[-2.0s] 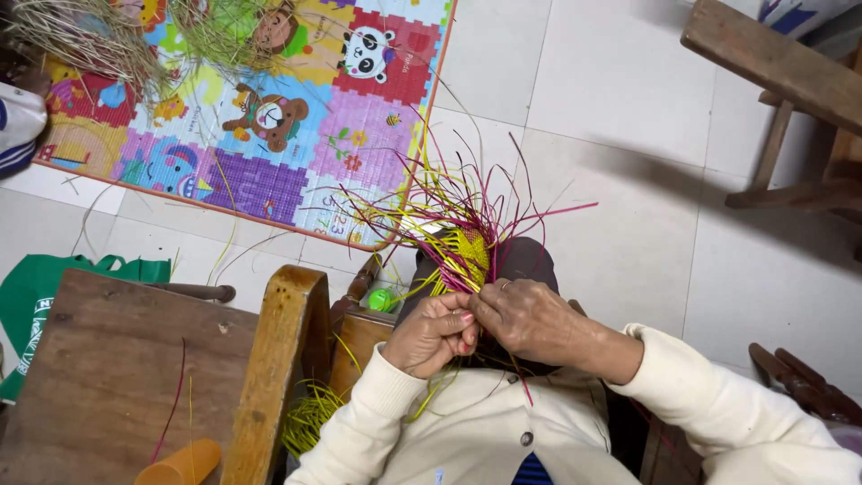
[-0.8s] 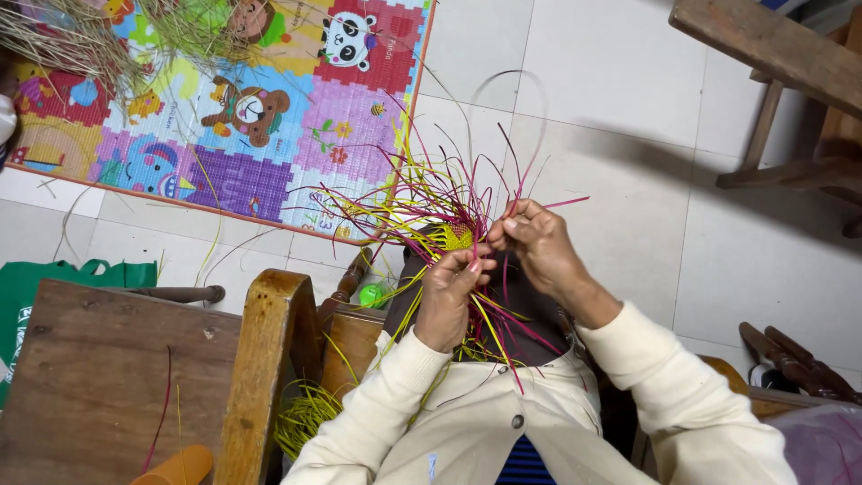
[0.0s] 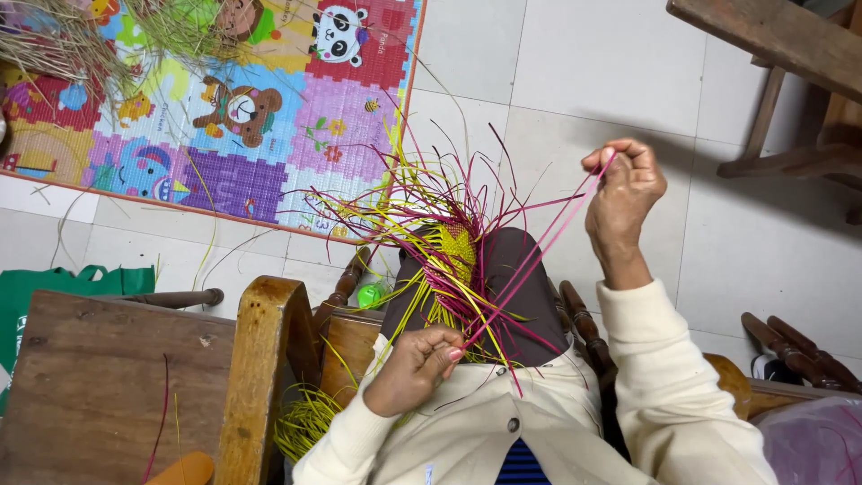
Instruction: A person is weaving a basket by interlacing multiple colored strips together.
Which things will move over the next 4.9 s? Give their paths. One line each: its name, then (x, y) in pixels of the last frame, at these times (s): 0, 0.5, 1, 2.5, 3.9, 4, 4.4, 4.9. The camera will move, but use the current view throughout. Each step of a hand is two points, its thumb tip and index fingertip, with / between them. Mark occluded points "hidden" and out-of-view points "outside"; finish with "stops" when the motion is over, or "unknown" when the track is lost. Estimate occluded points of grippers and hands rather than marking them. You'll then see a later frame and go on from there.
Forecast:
yellow and magenta woven basket: (451, 256) (451, 256) (451, 256) (434, 250) stops
magenta weaving strip: (539, 252) (463, 271) (435, 259) (428, 261) hidden hidden hidden hidden
left hand: (455, 341)/(459, 347) (445, 260)/(457, 253) (411, 267)/(414, 269) (426, 263)/(428, 267) (425, 263)/(427, 270) (424, 262)/(427, 269) (419, 254)/(421, 265) (422, 260)/(424, 271)
right hand: (604, 153)/(606, 150) (451, 252)/(452, 247) (458, 246)/(459, 238) (438, 264)/(434, 268) (438, 268)/(437, 269) (433, 274)/(435, 266) (431, 279)/(411, 274) (446, 257)/(444, 255)

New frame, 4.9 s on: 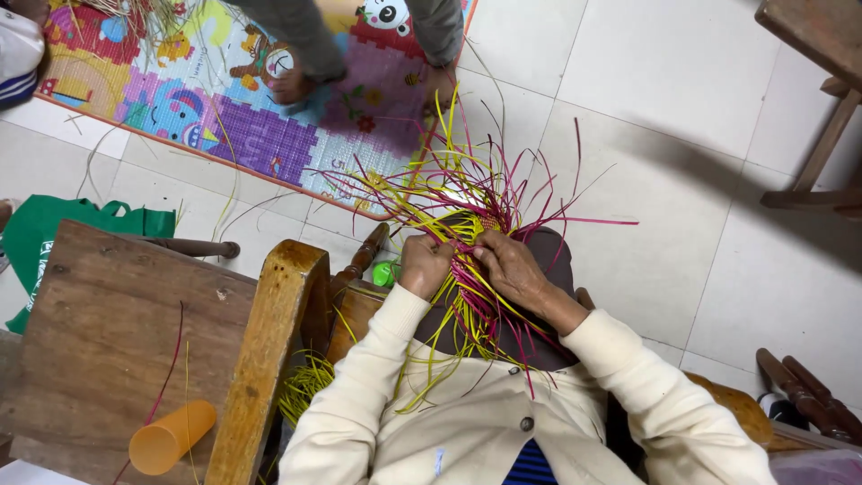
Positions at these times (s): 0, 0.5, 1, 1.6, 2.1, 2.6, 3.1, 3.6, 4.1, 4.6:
left hand: (449, 246)/(449, 258) (446, 249)/(447, 259) (446, 245)/(445, 256) (446, 244)/(446, 255) (447, 245)/(451, 252) (458, 243)/(461, 249) (451, 242)/(456, 247) (439, 237)/(433, 235) (433, 247)/(445, 229) (440, 241)/(450, 232)
right hand: (477, 248)/(475, 245) (566, 201)/(565, 203) (624, 185)/(626, 190) (665, 174)/(664, 179) (475, 253)/(469, 247) (467, 252)/(463, 245) (467, 245)/(469, 251) stops

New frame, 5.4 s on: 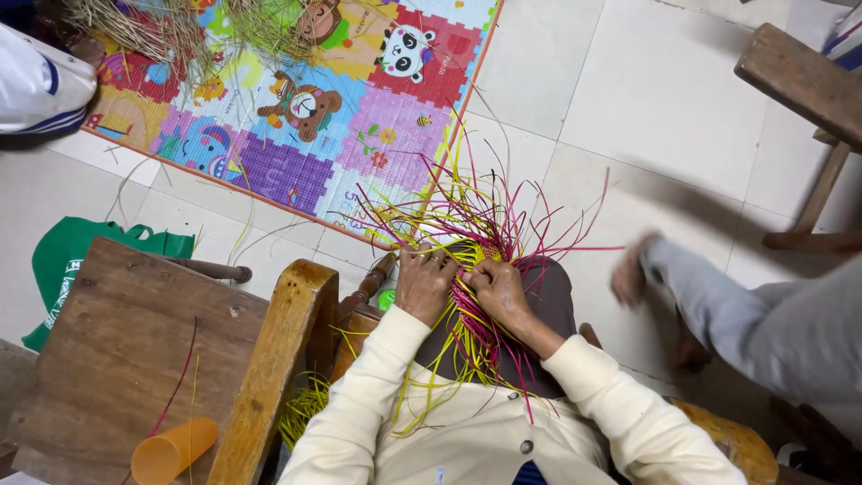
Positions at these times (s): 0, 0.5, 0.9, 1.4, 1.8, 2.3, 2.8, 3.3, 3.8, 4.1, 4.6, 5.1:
left hand: (446, 269)/(453, 267) (450, 275)/(455, 270) (450, 280)/(452, 273) (453, 283)/(455, 276) (446, 283)/(443, 287) (442, 282)/(446, 280) (458, 281)/(462, 275) (460, 281)/(465, 276) (458, 281)/(466, 277) (461, 280)/(466, 276) (459, 283)/(452, 291) (458, 278)/(462, 281)
right hand: (472, 275)/(471, 281) (471, 275)/(471, 281) (472, 277)/(472, 284) (474, 280)/(474, 287) (472, 280)/(472, 287) (473, 280)/(471, 286) (468, 282)/(464, 288) (470, 279)/(464, 284) (477, 280)/(469, 282) (473, 280)/(465, 283) (464, 282)/(454, 270) (465, 294)/(460, 287)

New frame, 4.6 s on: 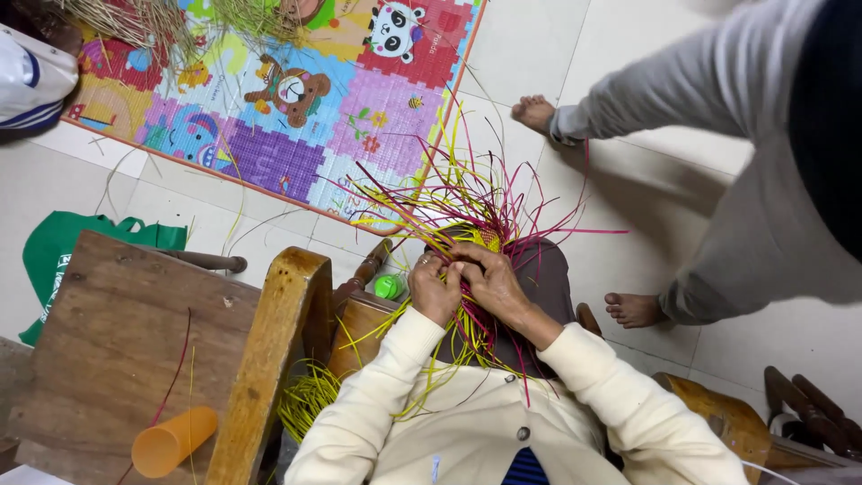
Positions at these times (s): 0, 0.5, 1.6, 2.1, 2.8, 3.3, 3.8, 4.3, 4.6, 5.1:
left hand: (454, 264)/(448, 272) (453, 259)/(457, 262) (451, 262)/(459, 263) (453, 261)/(461, 261) (448, 272)/(450, 273) (453, 261)/(460, 258) (454, 260)/(457, 257) (460, 263)/(462, 259) stops
right hand: (460, 262)/(449, 250) (461, 275)/(455, 268) (463, 262)/(457, 258) (471, 272)/(465, 269) (440, 256)/(436, 254) (476, 272)/(465, 272) (472, 274)/(467, 274) (473, 269)/(467, 272) (471, 261)/(469, 263) (471, 278)/(463, 276)

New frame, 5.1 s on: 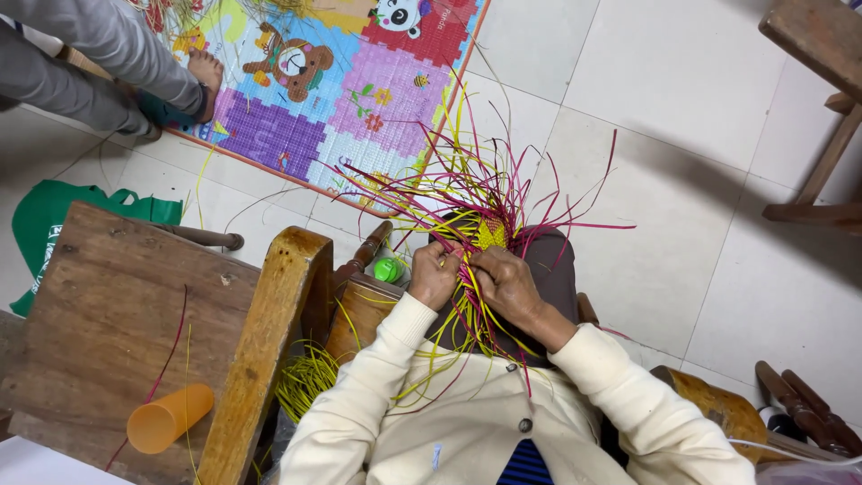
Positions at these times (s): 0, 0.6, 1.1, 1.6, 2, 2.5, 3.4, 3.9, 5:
right hand: (476, 266)/(467, 263) (473, 246)/(469, 237) (469, 252)/(461, 244) (473, 255)/(466, 246) (478, 251)/(471, 244) (472, 254)/(462, 248) (461, 260)/(449, 248) (467, 246)/(456, 249) (467, 269)/(477, 272)

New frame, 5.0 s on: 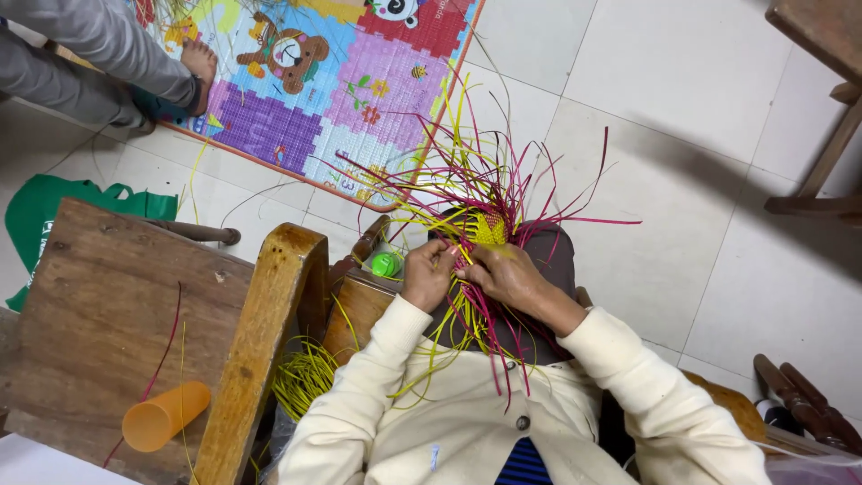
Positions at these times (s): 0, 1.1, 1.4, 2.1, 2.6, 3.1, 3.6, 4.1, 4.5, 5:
left hand: (454, 250)/(457, 252) (428, 230)/(432, 232) (391, 200)/(393, 202) (451, 244)/(455, 245) (457, 240)/(456, 247) (457, 242)/(454, 245) (450, 239)/(446, 242) (448, 235)/(443, 240) (448, 233)/(444, 237) (458, 232)/(445, 254)
right hand: (464, 266)/(474, 268) (461, 271)/(471, 276) (462, 271)/(470, 277) (462, 272)/(472, 278) (464, 272)/(474, 275) (546, 321)/(546, 327) (641, 361)/(632, 363) (657, 349)/(649, 350) (775, 447)/(768, 438) outside

